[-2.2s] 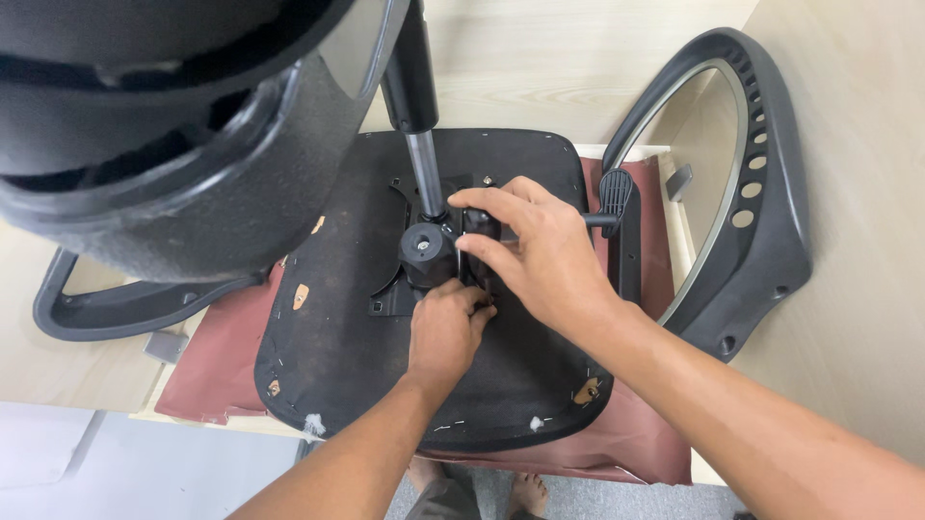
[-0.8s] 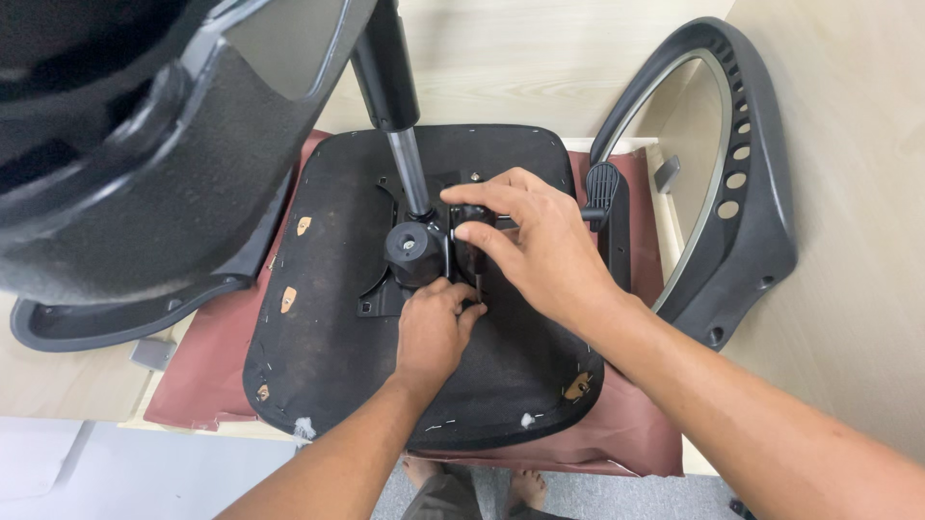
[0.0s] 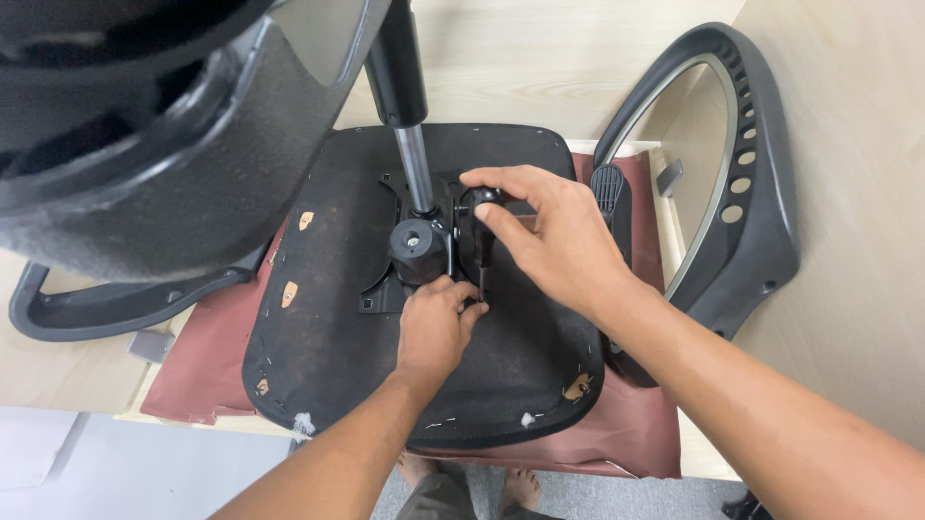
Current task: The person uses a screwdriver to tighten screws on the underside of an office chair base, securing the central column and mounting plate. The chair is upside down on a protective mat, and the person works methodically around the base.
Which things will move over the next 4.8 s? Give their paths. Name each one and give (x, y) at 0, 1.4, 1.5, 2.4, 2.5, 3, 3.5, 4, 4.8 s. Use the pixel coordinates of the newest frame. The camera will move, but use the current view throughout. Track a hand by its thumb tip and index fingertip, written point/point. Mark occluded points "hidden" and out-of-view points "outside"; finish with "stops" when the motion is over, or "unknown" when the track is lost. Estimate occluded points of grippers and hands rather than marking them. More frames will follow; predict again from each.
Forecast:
right hand: (482, 210)/(466, 174) (487, 214)/(477, 181) (503, 207)/(488, 181) (490, 217)/(481, 183) (496, 212)/(486, 182) (484, 223)/(487, 185) (500, 210)/(484, 178) (501, 207)/(492, 181) (477, 227)/(472, 182)

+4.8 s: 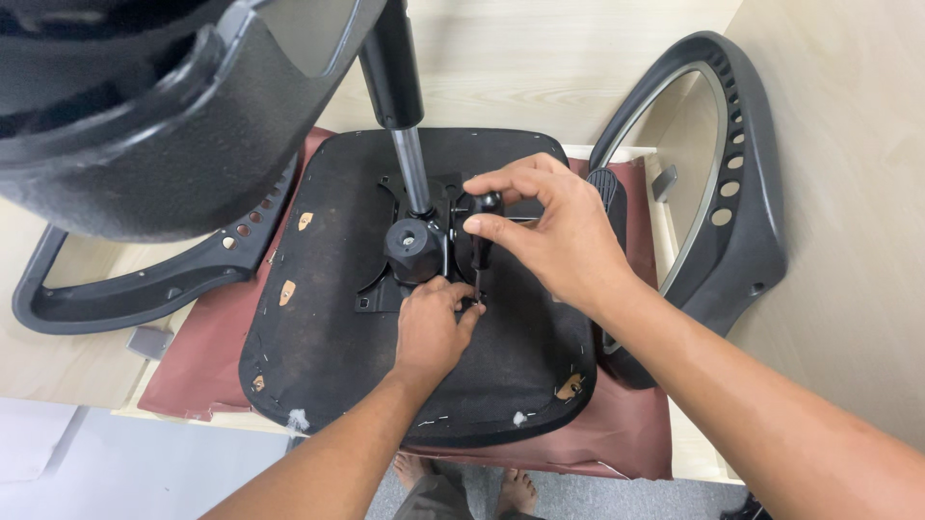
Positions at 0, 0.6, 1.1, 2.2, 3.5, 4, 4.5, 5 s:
right hand: (472, 225)/(468, 182) (476, 217)/(473, 185) (491, 212)/(477, 188) (467, 229)/(457, 193) (479, 198)/(464, 179) (485, 204)/(475, 176) (461, 217)/(460, 180) (473, 212)/(460, 183)

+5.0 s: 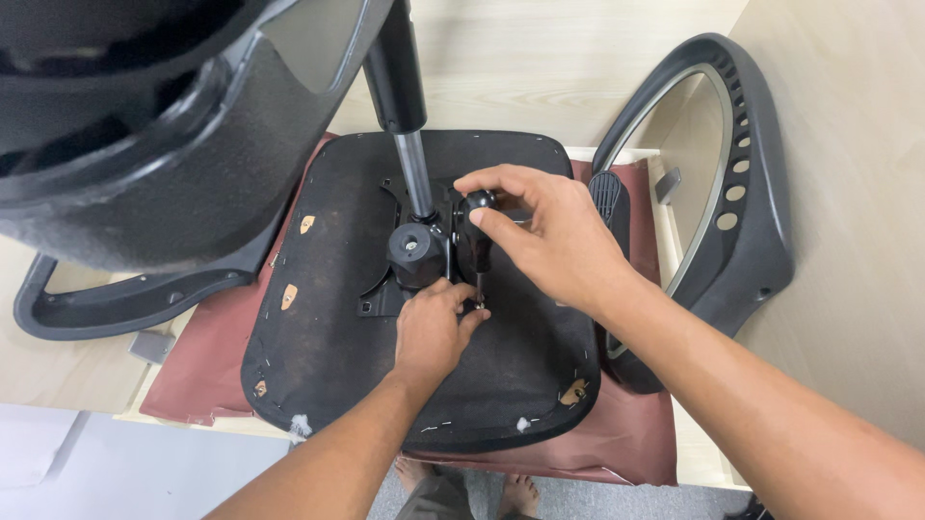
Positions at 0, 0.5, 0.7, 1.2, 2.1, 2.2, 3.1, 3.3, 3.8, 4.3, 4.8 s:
black-handled screwdriver: (480, 240) (490, 244) (489, 238) (492, 246) (488, 246) (487, 239) (483, 242) (479, 239) (515, 258) (513, 248) (498, 238)
right hand: (475, 215)/(461, 187) (478, 217)/(475, 186) (491, 211)/(478, 182) (485, 225)/(482, 188) (481, 221)/(472, 185) (489, 218)/(481, 182) (475, 216)/(472, 187) (473, 200)/(454, 183) (494, 225)/(485, 196) (487, 232)/(528, 171) (480, 226)/(479, 160)

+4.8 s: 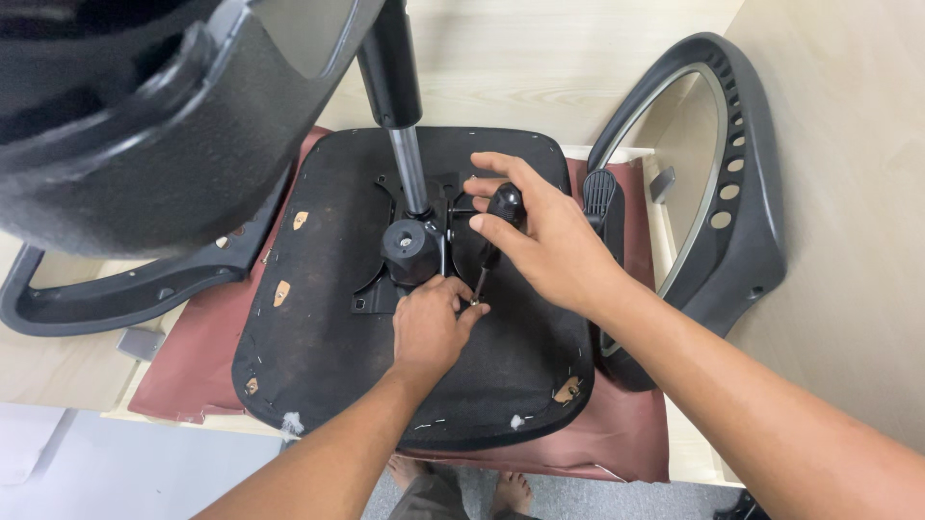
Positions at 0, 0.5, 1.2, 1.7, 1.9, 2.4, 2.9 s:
black-handled screwdriver: (496, 235) (487, 227) (478, 234) stops
right hand: (478, 223)/(478, 157) (466, 221)/(469, 166) (463, 227)/(456, 178) (472, 210)/(452, 169) (474, 211)/(462, 175) (481, 202)/(464, 165) (477, 203)/(464, 170)

